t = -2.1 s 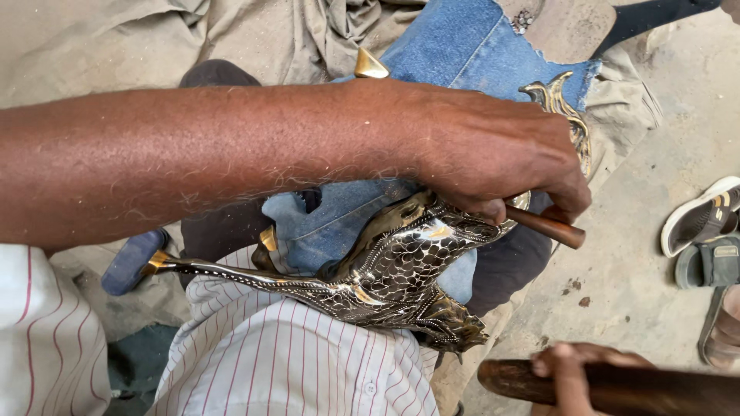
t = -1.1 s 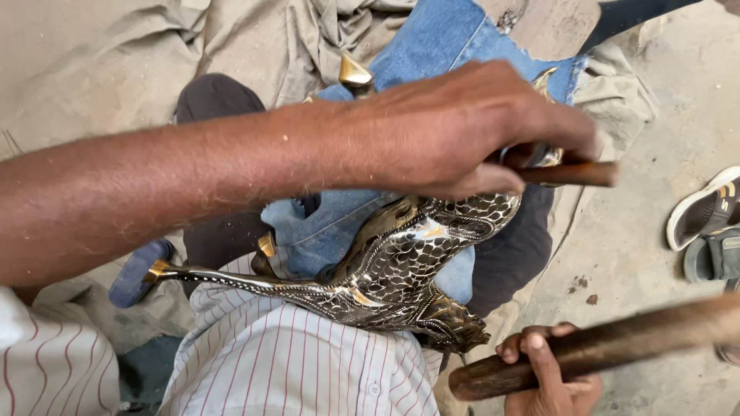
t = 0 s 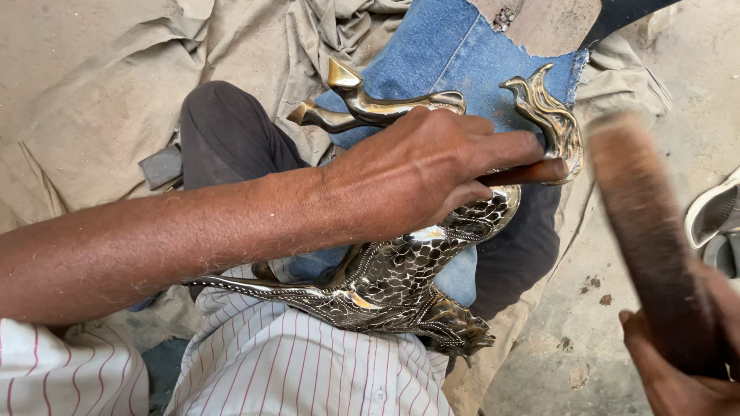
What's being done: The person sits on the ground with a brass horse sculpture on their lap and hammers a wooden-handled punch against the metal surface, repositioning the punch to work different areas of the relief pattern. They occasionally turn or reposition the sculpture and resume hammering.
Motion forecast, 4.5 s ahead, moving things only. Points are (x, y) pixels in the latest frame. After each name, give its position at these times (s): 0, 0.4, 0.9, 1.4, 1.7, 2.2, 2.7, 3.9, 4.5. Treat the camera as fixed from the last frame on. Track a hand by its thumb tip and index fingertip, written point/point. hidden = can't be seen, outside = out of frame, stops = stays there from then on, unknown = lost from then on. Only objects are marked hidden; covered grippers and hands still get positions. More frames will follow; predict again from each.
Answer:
brown rod-shaped punch: (526, 173) (549, 144) (527, 199) (539, 223) (540, 227) (543, 220) (538, 220) (544, 235) (535, 238)
thick wooden mallet stick: (653, 254) (673, 250) (683, 344) (694, 332) (690, 347) (638, 319) outside outside (643, 347)
left hand: (495, 198)/(534, 155) (509, 189)/(557, 133) (502, 233)/(548, 195) (494, 243)/(553, 214) (495, 241)/(557, 215) (501, 239)/(553, 213) (501, 240)/(547, 210) (501, 244)/(551, 231) (494, 246)/(545, 232)
right hand: (630, 323)/(662, 307) (627, 318)/(661, 296) (587, 355)/(647, 335) (585, 369)/(646, 347) (589, 373)/(660, 339) (591, 360)/(653, 328) (623, 366)/(676, 360) (588, 372)/(654, 345) (565, 367)/(631, 353)

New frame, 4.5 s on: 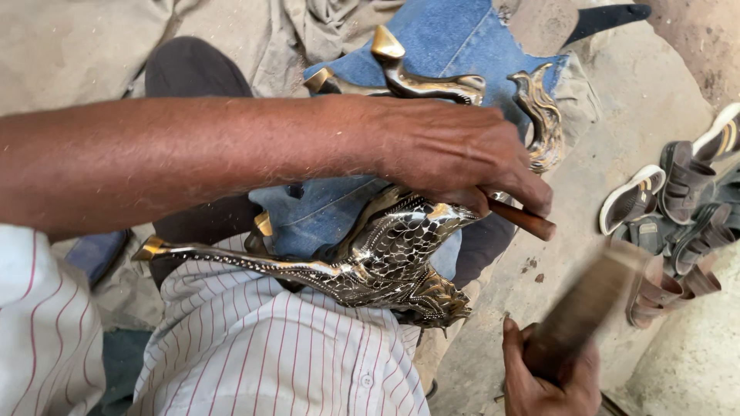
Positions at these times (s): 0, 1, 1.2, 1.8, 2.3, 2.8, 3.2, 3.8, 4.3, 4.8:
brown rod-shaped punch: (520, 218) (523, 217) (520, 218) (524, 216) (523, 216) (524, 212) (524, 212) (482, 203) (440, 195) (516, 106)
thick wooden mallet stick: (582, 314) (572, 314) (556, 304) (569, 316) (638, 332) (566, 298) (560, 298) (555, 354) (524, 341) (540, 261)
left hand: (482, 225)/(531, 213) (482, 226)/(525, 212) (482, 227)/(528, 216) (483, 226)/(532, 210) (484, 222)/(527, 211) (486, 220)/(528, 205) (485, 219)/(529, 205) (462, 289)/(520, 266) (442, 233)/(482, 191) (481, 138)/(536, 85)
right hand: (520, 335)/(572, 320) (515, 326)/(554, 315) (513, 327)/(561, 316) (525, 328)/(571, 313) (532, 325)/(562, 323) (527, 322)/(567, 311) (523, 318)/(572, 306) (526, 317)/(549, 321) (481, 304)/(486, 308) (482, 273)/(494, 270)

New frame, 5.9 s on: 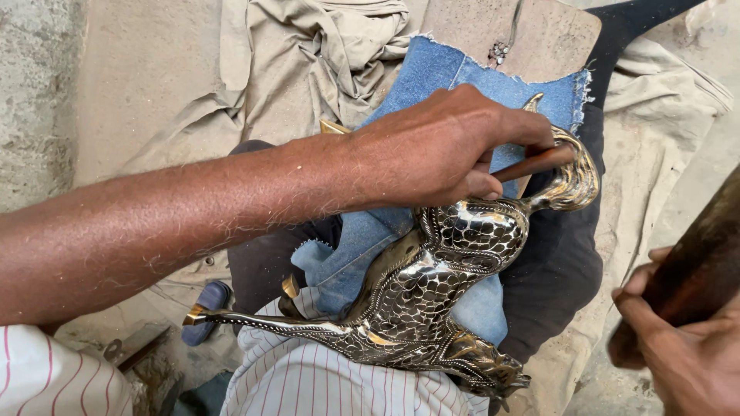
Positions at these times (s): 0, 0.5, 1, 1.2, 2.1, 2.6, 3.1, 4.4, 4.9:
brown rod-shaped punch: (533, 165) (537, 169) (536, 167) (533, 168) (539, 167) (543, 176) (550, 180) stops
thick wooden mallet stick: (697, 266) (629, 217) (698, 226) (629, 222) (701, 284) (689, 243) (696, 328) (642, 234) (710, 267)
left hand: (496, 195)/(559, 138) (494, 193)/(551, 148) (511, 192)/(544, 156) (504, 188)/(538, 154) (501, 190)/(560, 142) (500, 195)/(561, 159) (509, 211)/(568, 156) (515, 219)/(568, 164) (513, 218)/(568, 166)
right hand: (626, 297)/(652, 268) (609, 294)/(627, 265) (616, 284)/(660, 250) (617, 303)/(644, 271) (630, 296)/(685, 257) (606, 302)/(643, 271) (612, 321)/(654, 303) (610, 304)/(635, 278) (626, 310)/(659, 277)

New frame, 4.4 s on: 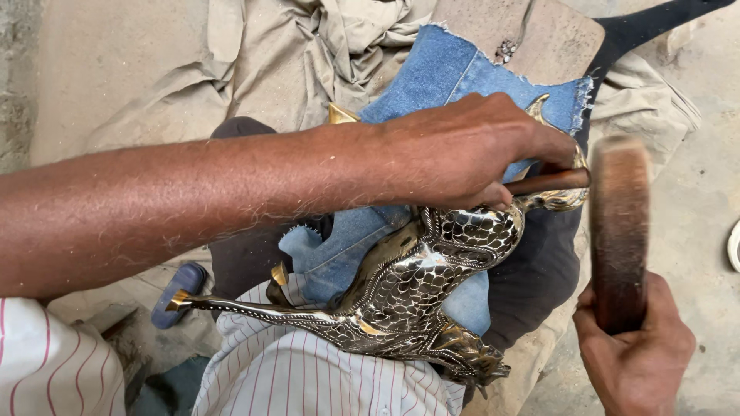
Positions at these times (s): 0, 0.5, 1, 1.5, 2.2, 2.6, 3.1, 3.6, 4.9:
brown rod-shaped punch: (547, 183) (548, 184) (546, 183) (546, 182) (551, 183) (550, 183) (553, 188) (574, 173) (547, 158)
thick wooden mallet stick: (619, 237) (676, 270) (654, 236) (651, 239) (678, 263) (675, 294) (667, 302) (669, 311) (703, 198)
left hand: (509, 215)/(565, 166) (507, 214)/(564, 167) (505, 210)/(556, 170) (507, 209)/(555, 168) (513, 210)/(561, 169) (512, 211)/(560, 168) (511, 215)/(564, 171) (532, 210)/(580, 153) (515, 184)/(543, 155)
right hand: (584, 300)/(609, 277) (598, 306)/(630, 277) (588, 299)/(614, 272) (586, 296)/(617, 269) (593, 304)/(619, 275) (600, 305)/(640, 273) (589, 315)/(625, 288) (585, 312)/(632, 286) outside

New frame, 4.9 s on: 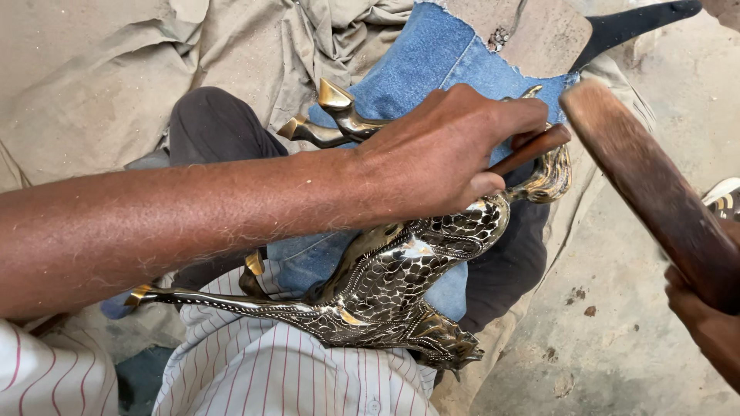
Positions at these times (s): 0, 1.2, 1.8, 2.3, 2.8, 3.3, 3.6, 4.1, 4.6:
brown rod-shaped punch: (530, 151) (510, 157) (507, 159) (508, 158) (510, 159) (512, 163) stops
thick wooden mallet stick: (650, 194) (621, 337) (672, 219) (612, 216) (673, 242) (606, 212) (625, 203) (677, 246) (644, 218)
left hand: (497, 175)/(526, 148) (490, 186)/(539, 135) (481, 193)/(528, 141) (481, 188)/(529, 141) (482, 189)/(531, 142) (478, 193)/(527, 142) (478, 193)/(529, 141) (479, 192)/(532, 139) (478, 191)/(541, 140)
right hand: (677, 282)/(685, 270) (552, 341)/(608, 293) (600, 307)/(613, 288) (596, 291)/(615, 280) (589, 290)/(608, 297) (580, 285)/(606, 266) (582, 284)/(606, 257) (596, 289)/(616, 266) (612, 292)/(632, 288)

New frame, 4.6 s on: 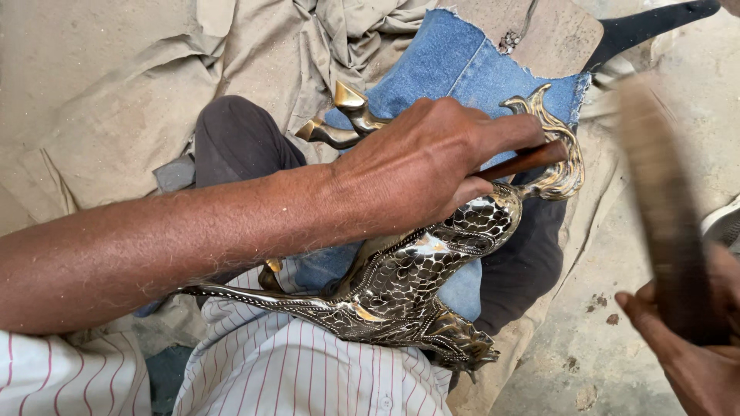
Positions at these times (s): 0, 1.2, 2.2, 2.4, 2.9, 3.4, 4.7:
brown rod-shaped punch: (523, 163) (536, 171) (537, 182) (552, 170) (537, 179) (540, 182) (540, 152)
thick wooden mallet stick: (667, 220) (670, 343) (692, 322) (676, 360) (654, 276) (640, 276) (652, 240)
left hand: (492, 190)/(553, 138) (508, 192)/(561, 151) (526, 202)/(542, 172) (520, 195)/(564, 158) (497, 198)/(556, 158) (499, 200)/(549, 167) (503, 159)/(546, 135)
right hand: (635, 296)/(656, 292) (638, 323)/(695, 288) (597, 334)/(634, 305) (609, 329)/(643, 321) (567, 324)/(616, 284) (570, 332)/(619, 306) (565, 302)/(602, 268)

